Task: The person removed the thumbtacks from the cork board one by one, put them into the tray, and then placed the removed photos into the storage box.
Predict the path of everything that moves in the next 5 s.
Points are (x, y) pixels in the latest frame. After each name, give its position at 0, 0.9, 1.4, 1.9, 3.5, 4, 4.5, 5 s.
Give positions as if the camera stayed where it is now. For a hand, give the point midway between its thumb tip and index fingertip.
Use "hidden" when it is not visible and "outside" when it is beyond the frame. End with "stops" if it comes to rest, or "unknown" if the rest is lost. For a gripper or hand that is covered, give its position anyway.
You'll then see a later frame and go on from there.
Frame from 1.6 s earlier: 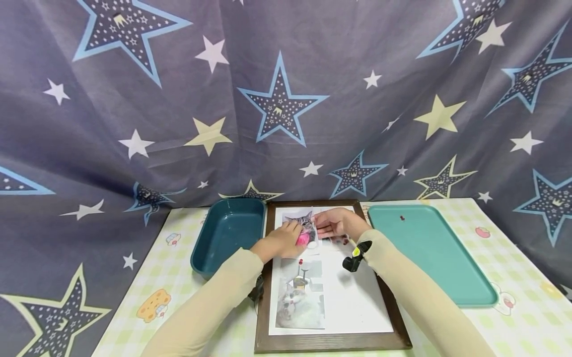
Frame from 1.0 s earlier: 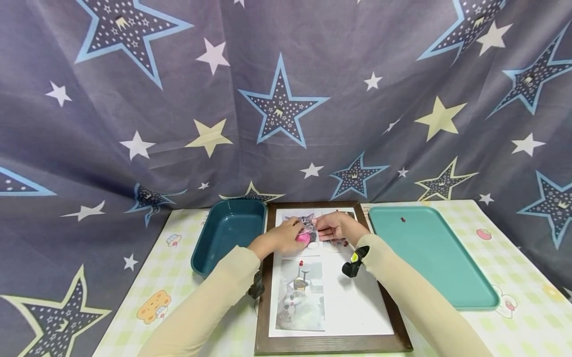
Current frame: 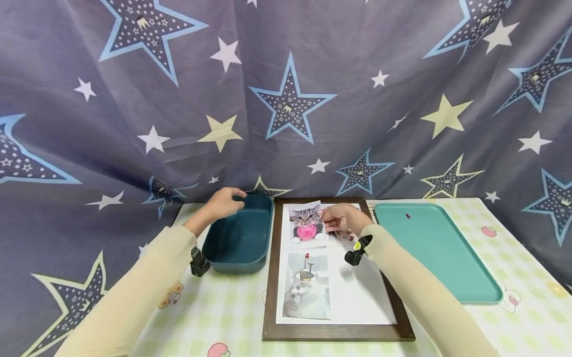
photo of tabby cat with pink heart: (307, 225) (301, 213) (295, 207) (283, 207) (249, 217) (246, 221) (245, 225) (242, 227)
left hand: (239, 199) (207, 215) stops
right hand: (313, 219) (308, 205) (304, 201) (291, 200) (255, 206) (250, 212) (249, 216) (248, 218)

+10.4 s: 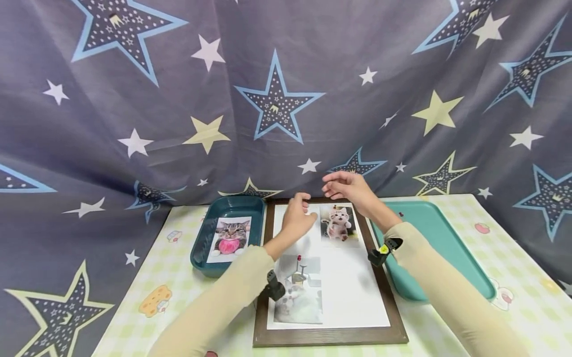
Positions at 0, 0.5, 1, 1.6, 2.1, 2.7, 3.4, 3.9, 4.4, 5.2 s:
left hand: (305, 205) (329, 219) (337, 228) stops
right hand: (318, 182) (333, 183) (332, 192) (326, 202) (326, 206) stops

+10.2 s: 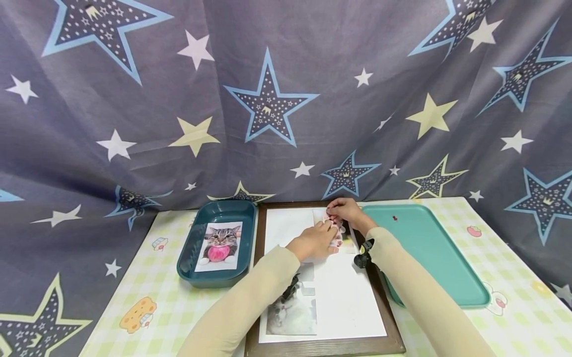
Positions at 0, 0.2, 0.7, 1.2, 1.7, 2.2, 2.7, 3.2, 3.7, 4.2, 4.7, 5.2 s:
red thumbtack: (328, 212) (328, 213) (327, 212) (327, 212) (327, 212) (326, 210) (324, 207) (324, 203) (337, 197) (361, 196) (385, 196) (403, 198)
right hand: (319, 211) (320, 210) (318, 210) (319, 208) (319, 208) (318, 207) (316, 206) (317, 202) (328, 196) (351, 194) (374, 193) (392, 194)

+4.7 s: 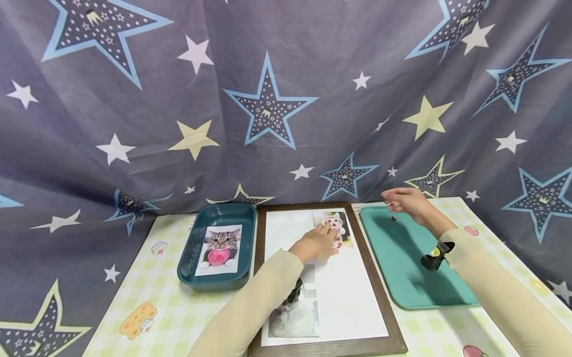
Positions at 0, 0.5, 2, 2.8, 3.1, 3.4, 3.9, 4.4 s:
red thumbtack: (383, 197) (401, 199) (398, 215) stops
right hand: (373, 194) (390, 194) (389, 213) (389, 214) stops

